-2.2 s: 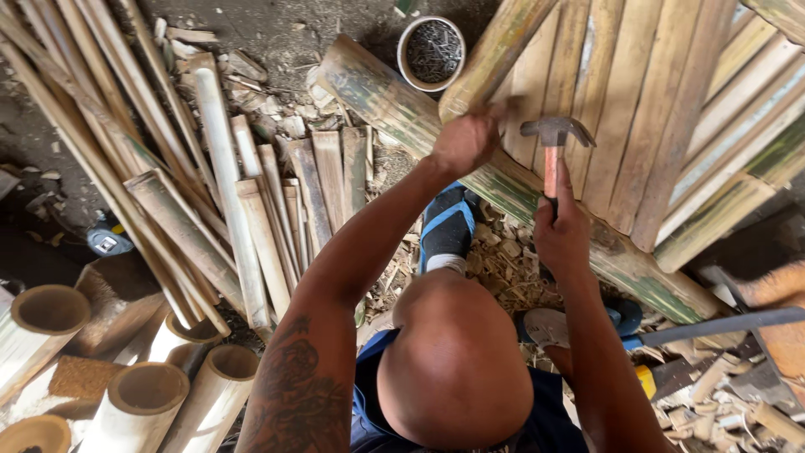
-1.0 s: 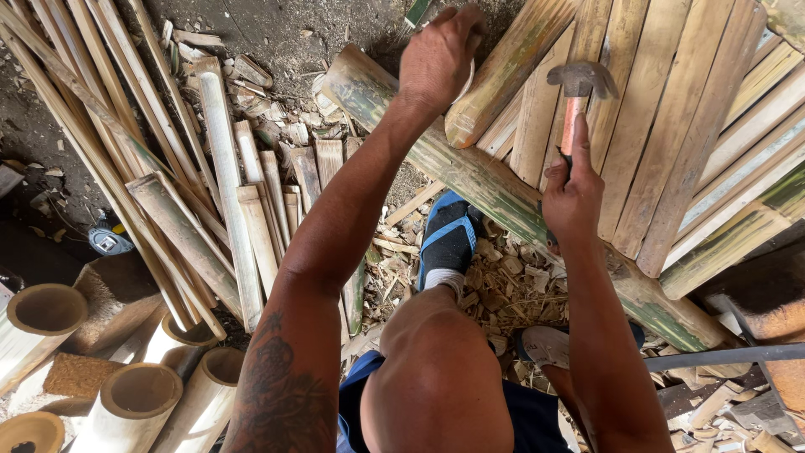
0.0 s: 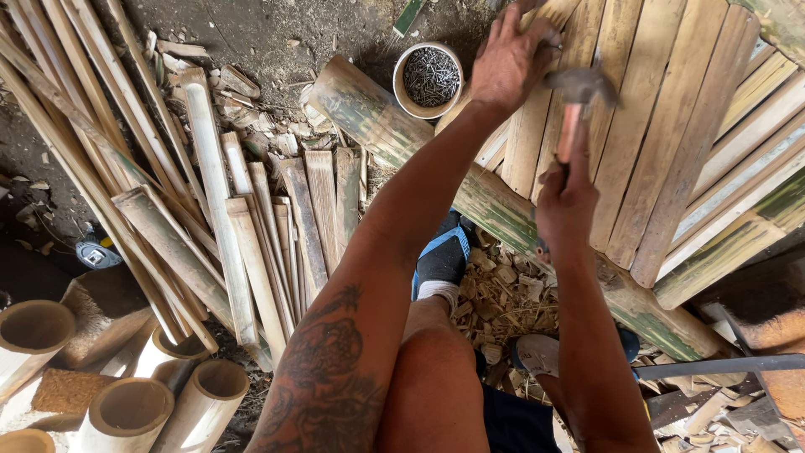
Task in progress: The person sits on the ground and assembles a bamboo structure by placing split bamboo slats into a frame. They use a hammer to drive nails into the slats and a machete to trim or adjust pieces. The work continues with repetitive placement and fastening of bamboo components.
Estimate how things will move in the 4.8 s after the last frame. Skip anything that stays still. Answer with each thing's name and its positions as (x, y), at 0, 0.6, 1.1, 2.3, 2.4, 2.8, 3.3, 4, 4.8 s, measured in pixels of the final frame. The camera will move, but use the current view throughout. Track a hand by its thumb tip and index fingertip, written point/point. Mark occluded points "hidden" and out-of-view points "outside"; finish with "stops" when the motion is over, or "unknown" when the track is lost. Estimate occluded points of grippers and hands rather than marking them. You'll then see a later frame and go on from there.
claw hammer: (570, 132) (578, 115) (598, 112) (628, 130) (580, 131) (578, 101) (605, 144) (616, 183) (616, 183)
left hand: (552, 52)/(553, 44) (552, 58)/(549, 44) (543, 91)/(547, 32) (548, 90)/(513, 3) (547, 89)/(514, 2) (551, 89)/(517, 3) (535, 85)/(520, 20) (656, 259)/(672, 236) (679, 397)/(698, 386)
right hand: (560, 168)/(586, 128) (572, 143)/(612, 108) (575, 146)/(614, 111) (585, 137)/(637, 121) (556, 142)/(596, 112) (562, 131)/(595, 89) (593, 190)/(615, 160) (651, 299)/(660, 280) (735, 425)/(736, 414)

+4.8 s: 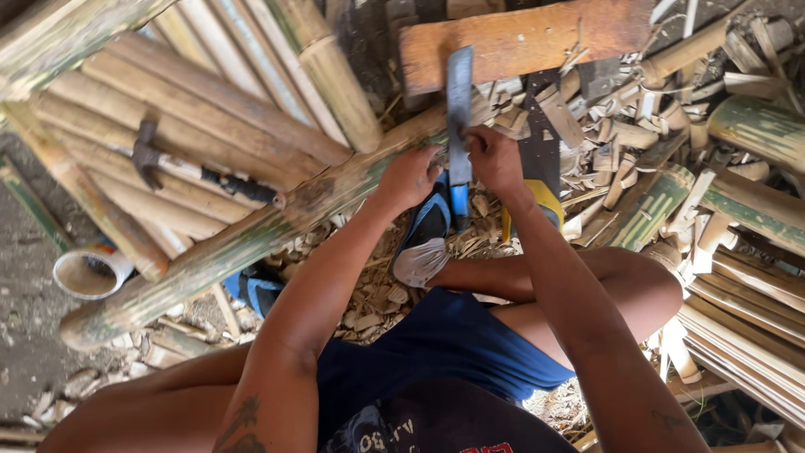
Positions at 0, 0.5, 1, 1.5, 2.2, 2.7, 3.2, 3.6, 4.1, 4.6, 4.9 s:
short split bamboo slat: (689, 49) (689, 49) (688, 45) (455, 32) (149, 260) (164, 238) (152, 229) (178, 194) (183, 194) (193, 194) (195, 197)
machete with blue handle: (459, 141) (459, 141) (459, 141) (459, 141) (459, 141) (459, 141) (459, 141) (464, 115) (466, 117) (324, 140) (310, 187)
left hand: (439, 170)/(440, 147) (544, 80)/(580, 46) (533, 86)/(572, 58) (464, 93)/(456, 83) (192, 246)/(194, 259) (202, 237)/(208, 248) (202, 229)/(198, 231) (228, 209)/(224, 206) (232, 208)/(232, 206) (242, 208)/(234, 205) (243, 210)/(235, 205)
right hand: (475, 136)/(468, 129) (615, 92)/(622, 85) (647, 68)/(641, 70) (476, 119)/(481, 117) (261, 248)/(259, 244) (253, 233)/(256, 231) (282, 208)/(297, 213) (453, 152)/(473, 119) (457, 156)/(475, 143) (347, 149)/(336, 157) (320, 215)/(322, 210)

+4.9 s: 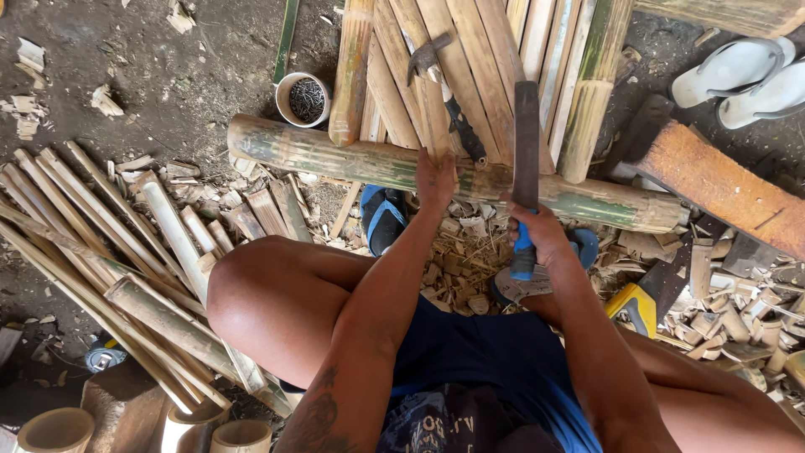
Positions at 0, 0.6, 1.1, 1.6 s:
short split bamboo slat: (433, 118) (453, 129) (464, 133) (598, 140)
machete with blue handle: (526, 179) (527, 166) (526, 178) (662, 180)
left hand: (451, 154)/(442, 145) (458, 167)/(440, 153) (468, 169)/(460, 155) (557, 159)/(559, 145)
right hand: (512, 203)/(506, 201) (513, 206)/(523, 183) (516, 213)/(513, 215) (617, 220)/(633, 215)

